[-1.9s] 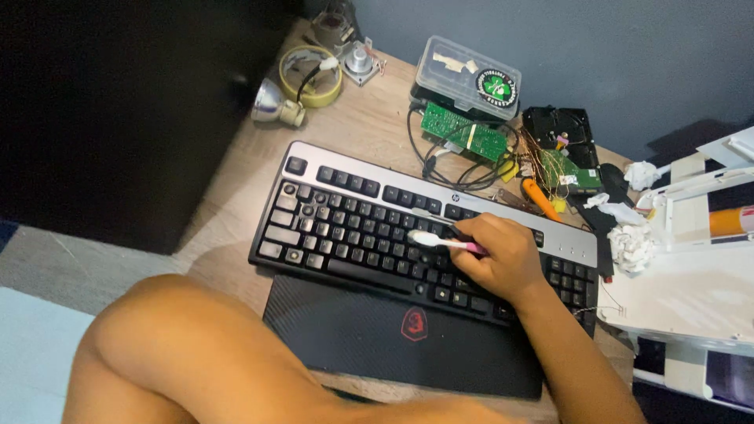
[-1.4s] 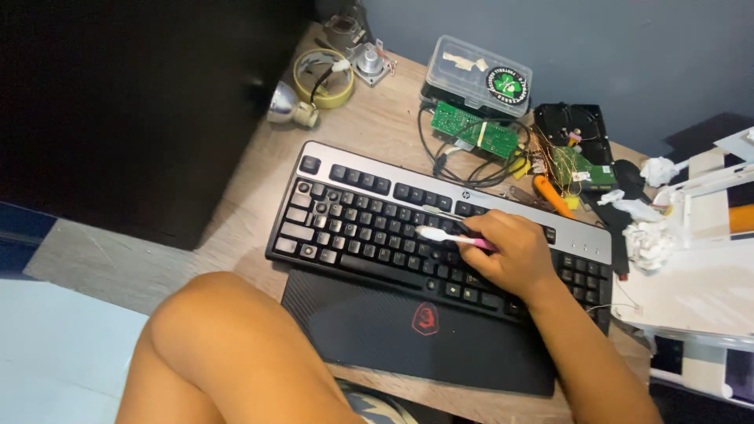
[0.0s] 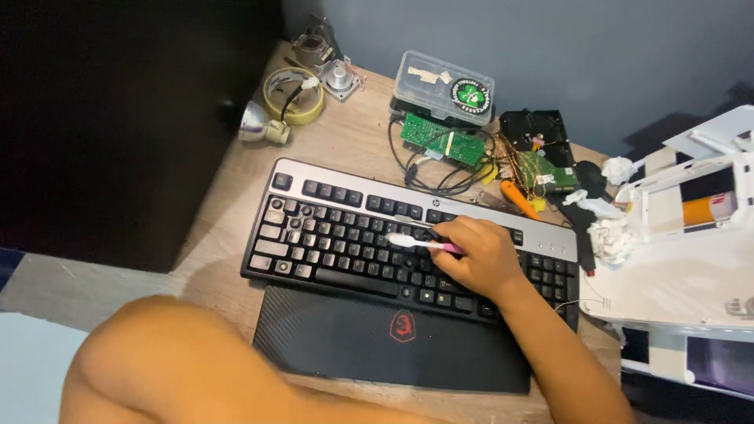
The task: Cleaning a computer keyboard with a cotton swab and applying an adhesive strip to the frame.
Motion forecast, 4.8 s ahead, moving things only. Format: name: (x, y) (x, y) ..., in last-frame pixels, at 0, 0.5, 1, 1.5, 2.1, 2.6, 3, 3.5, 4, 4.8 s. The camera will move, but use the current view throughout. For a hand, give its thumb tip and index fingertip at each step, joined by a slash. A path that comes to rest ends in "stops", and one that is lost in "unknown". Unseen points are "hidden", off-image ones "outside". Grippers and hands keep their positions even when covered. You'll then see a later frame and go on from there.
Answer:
white and purple toothbrush: (425, 244) (456, 224) (460, 217) (450, 202) stops
black keycap: hidden hidden (427, 198) (414, 173) (411, 167) (411, 172) (419, 175) (414, 179) (412, 178) (411, 171)
right hand: (432, 245)/(437, 232) (447, 226)/(450, 220) (458, 226)/(456, 213) (458, 214)/(455, 198) (457, 213)/(454, 198) (455, 215)/(451, 200) (459, 217)/(458, 199) (455, 216)/(452, 202) stops

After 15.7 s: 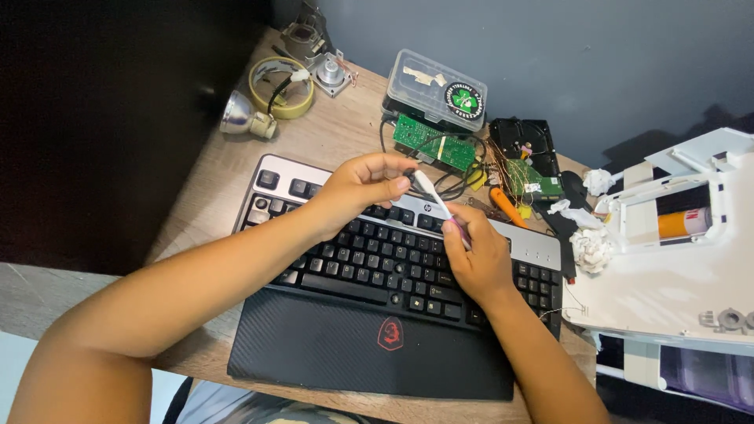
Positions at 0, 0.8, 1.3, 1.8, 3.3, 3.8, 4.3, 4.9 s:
white and purple toothbrush: (444, 206) (442, 207) (441, 209) (442, 209) (440, 211) (428, 216) (434, 213) (439, 209)
left hand: (406, 183)/(413, 165) (405, 178)/(412, 166) (406, 180)/(407, 161) (406, 182)/(408, 159) (405, 197)/(409, 170) (402, 199)/(410, 173) (402, 197)/(407, 170) (408, 194)/(410, 167)

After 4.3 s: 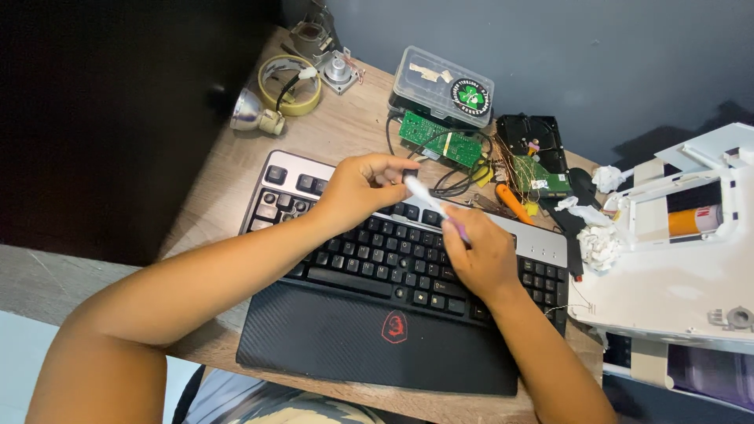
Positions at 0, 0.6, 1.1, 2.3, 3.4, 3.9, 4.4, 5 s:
left hand: (407, 192)/(413, 166) (413, 189)/(416, 163) (406, 182)/(416, 155) (406, 168)/(417, 160) (412, 176)/(420, 157) (411, 176)/(420, 158) (407, 173)/(421, 158) (399, 179)/(420, 158)

